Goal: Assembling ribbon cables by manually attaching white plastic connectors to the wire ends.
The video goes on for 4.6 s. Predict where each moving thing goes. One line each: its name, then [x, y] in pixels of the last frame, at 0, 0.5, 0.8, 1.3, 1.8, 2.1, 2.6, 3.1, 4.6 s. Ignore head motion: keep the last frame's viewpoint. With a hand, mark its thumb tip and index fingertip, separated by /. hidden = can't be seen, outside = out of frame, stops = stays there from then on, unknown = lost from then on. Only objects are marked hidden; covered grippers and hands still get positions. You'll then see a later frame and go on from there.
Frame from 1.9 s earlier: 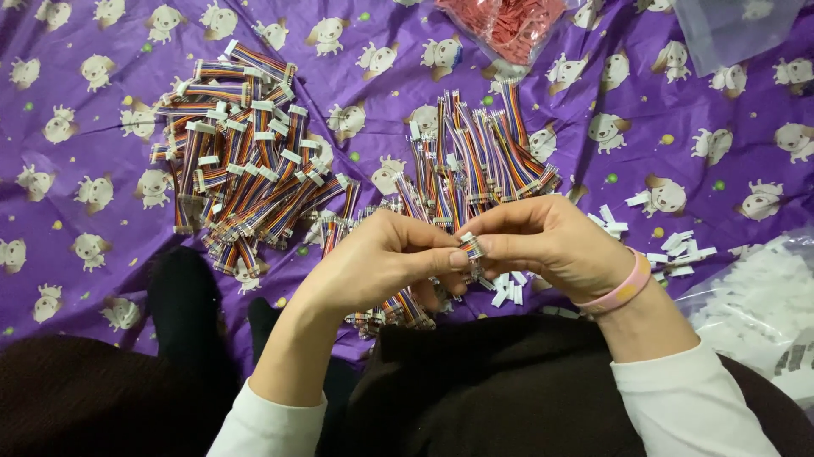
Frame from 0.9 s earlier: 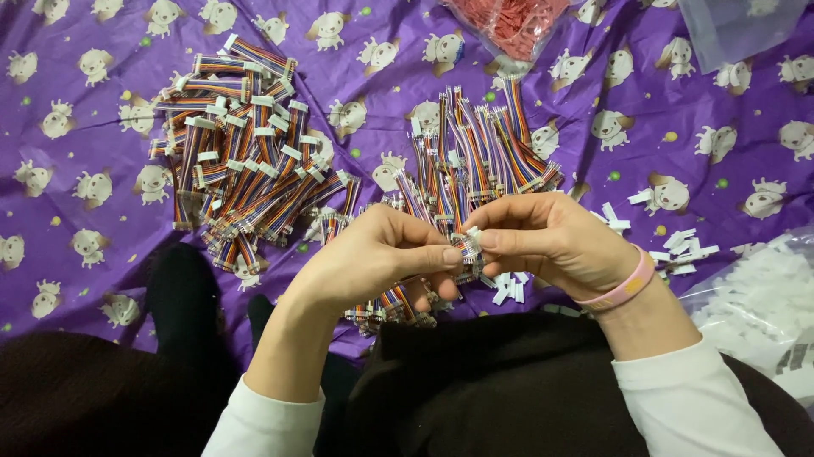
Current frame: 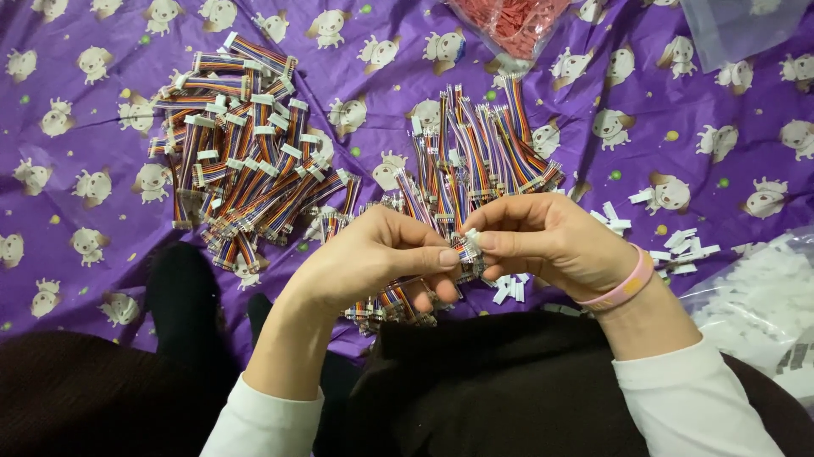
rainbow ribbon cable: [462, 251] [460, 247] [457, 243] [458, 246] [455, 245] [455, 245] [455, 248] [454, 249] [446, 242]
left hand: [452, 261]/[453, 279] [454, 257]/[455, 274] [454, 254]/[452, 270] [452, 253]/[458, 268] [452, 253]/[450, 272] [450, 254]/[448, 272] [451, 257]/[448, 275] [451, 257]/[449, 276] [441, 247]/[446, 261]
right hand: [489, 243]/[466, 228] [487, 238]/[467, 225] [486, 233]/[466, 220] [486, 234]/[466, 219] [484, 237]/[464, 222] [479, 240]/[462, 225] [479, 240]/[463, 225] [479, 241]/[462, 226] [459, 237]/[455, 222]

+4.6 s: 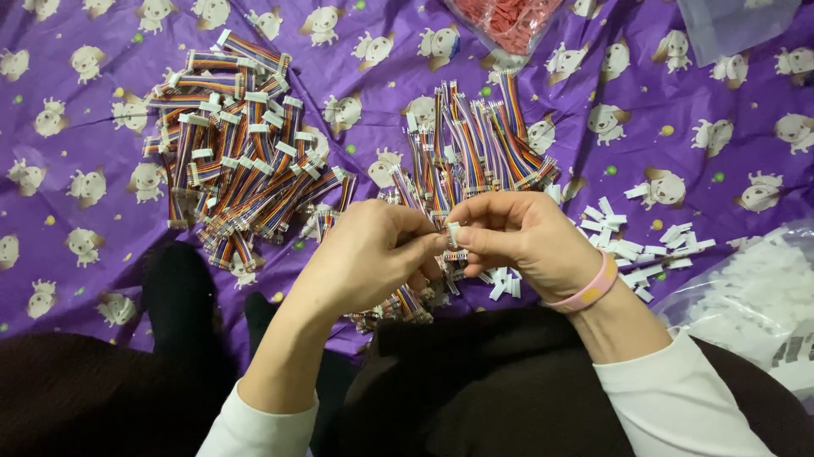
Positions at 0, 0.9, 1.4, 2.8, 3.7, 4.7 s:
rainbow ribbon cable: [443, 240] [445, 232] [443, 233] [310, 193] stops
white plastic connector: [454, 235] [457, 227] [453, 229] [333, 174] stops
bunch of bare ribbon cables: [457, 183] [457, 183] [457, 183] [457, 183] [509, 195] [499, 185]
left hand: [437, 246]/[443, 260] [439, 242]/[450, 256] [436, 235]/[442, 258] [299, 201]/[278, 209] [474, 203]/[427, 211] [414, 225]/[388, 248]
right hand: [456, 235]/[452, 220] [460, 226]/[455, 213] [455, 231]/[452, 216] [608, 239]/[661, 168] [639, 207]/[638, 185] [642, 107]/[640, 156]

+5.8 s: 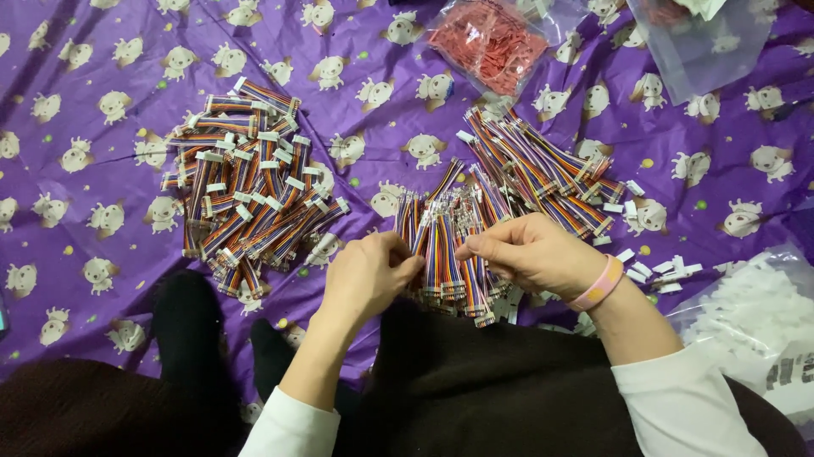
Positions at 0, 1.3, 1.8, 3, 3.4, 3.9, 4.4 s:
handful of white connectors: hidden hidden hidden [506, 245] [497, 243] [504, 266] [511, 265]
rainbow ribbon cable: [410, 235] [455, 220] [444, 258] [463, 242] [461, 253] [465, 262] [459, 264]
white plastic connector: hidden hidden hidden hidden [476, 231] [459, 250] [469, 250]
left hand: [420, 263]/[409, 262] [459, 246]/[466, 271] [440, 220]/[460, 219] [461, 236]/[467, 239] [455, 248]/[465, 255] [458, 266]/[467, 269] [447, 270]/[455, 276]
right hand: [472, 241]/[463, 260] [465, 266]/[456, 264] [463, 300]/[453, 304] [481, 193]/[457, 202] [488, 222]/[464, 217] [472, 253]/[457, 245] [486, 257]/[469, 240]

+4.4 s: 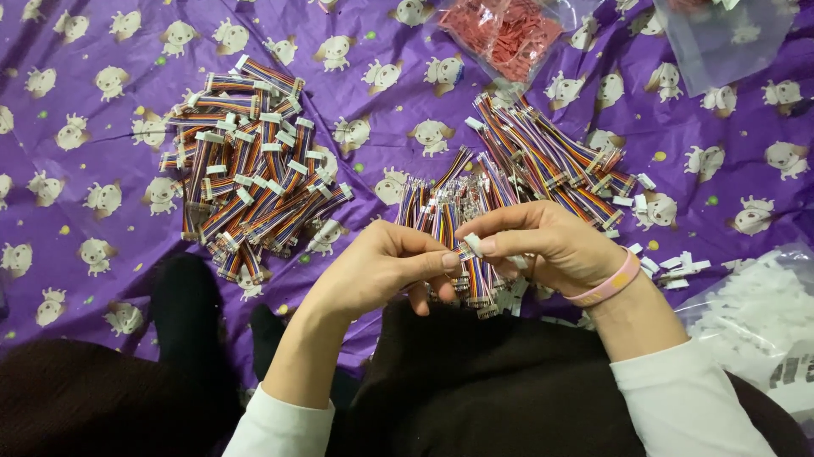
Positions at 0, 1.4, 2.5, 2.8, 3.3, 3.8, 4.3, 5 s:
handful of white connectors: [516, 259] [504, 239] [500, 230] [506, 227] [501, 235] [499, 239] [498, 231] hidden
rainbow ribbon cable: [463, 256] [457, 256] [441, 251] [451, 241] [447, 244] [445, 242] [442, 240] [319, 202]
white plastic connector: [473, 242] [464, 245] [458, 237] [465, 231] [458, 239] [456, 241] [453, 235] [308, 165]
left hand: [451, 262]/[458, 269] [450, 261]/[453, 270] [440, 237]/[450, 251] [439, 250]/[447, 263] [436, 252]/[444, 264] [439, 252]/[441, 272] [436, 244]/[441, 265] [420, 283]/[404, 249]
right hand: [491, 250]/[473, 232] [470, 254]/[463, 237] [465, 245]/[460, 228] [469, 239]/[465, 222] [460, 247]/[458, 230] [459, 252]/[455, 234] [463, 242]/[455, 227] [486, 192]/[469, 201]

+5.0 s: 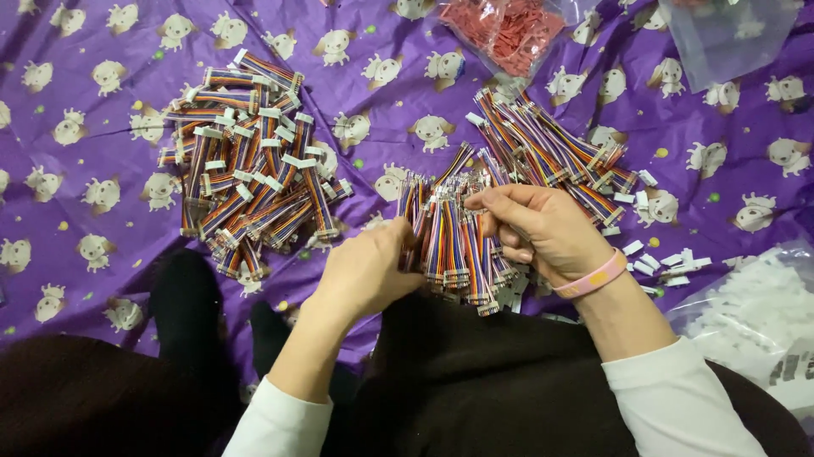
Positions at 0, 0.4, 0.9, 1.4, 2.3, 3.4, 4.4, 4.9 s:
handful of white connectors: hidden hidden hidden hidden hidden [509, 235] [509, 249] [515, 262]
rainbow ribbon cable: [413, 226] [433, 230] [445, 186] [441, 212] [460, 273] [471, 235] [470, 256] [463, 260]
left hand: [422, 281]/[406, 247] [427, 226]/[419, 216] [443, 219]/[439, 192] [453, 217]/[464, 220] [475, 248]/[488, 247] [467, 225]/[475, 225] [462, 263]/[473, 263] [448, 269]/[454, 275]
right hand: [489, 190]/[472, 199] [453, 237]/[454, 265] [469, 226]/[457, 241] [456, 252]/[461, 266] [475, 204]/[474, 232] [488, 190]/[464, 184] [470, 245]/[462, 238] [485, 250]/[470, 237]

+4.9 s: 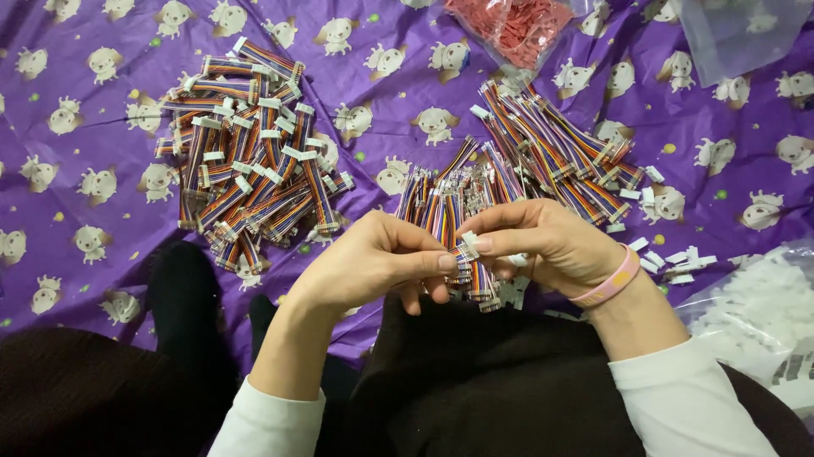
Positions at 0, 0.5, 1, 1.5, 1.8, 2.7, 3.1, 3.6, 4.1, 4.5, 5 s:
handful of white connectors: [515, 258] [514, 258] [513, 245] [510, 235] [507, 236] [501, 234] [498, 234] [494, 237] [497, 231] hidden hidden
rainbow ribbon cable: [463, 255] [459, 255] [456, 255] [454, 255] [453, 255] [441, 240] [438, 240] [438, 245] [444, 236] [395, 224] [338, 211]
white plastic connector: [471, 241] [467, 242] [462, 245] [462, 244] [460, 246] [454, 236] [451, 237] [450, 242] [454, 233] [396, 214] [327, 191]
left hand: [447, 265]/[454, 270] [447, 262]/[452, 269] [445, 263]/[449, 273] [444, 259]/[451, 267] [444, 262]/[448, 272] [433, 246]/[439, 271] [434, 258]/[441, 275] [426, 253]/[430, 271] [441, 243]/[440, 270] [336, 202]/[335, 201] [469, 269]/[437, 256]
right hand: [485, 246]/[470, 232] [482, 248]/[470, 230] [475, 256]/[465, 234] [474, 251]/[463, 233] [471, 251]/[464, 235] [460, 241]/[456, 224] [456, 241]/[454, 226] [452, 246]/[447, 231] [459, 236]/[454, 221] [501, 184]/[491, 185] [513, 177]/[499, 188]

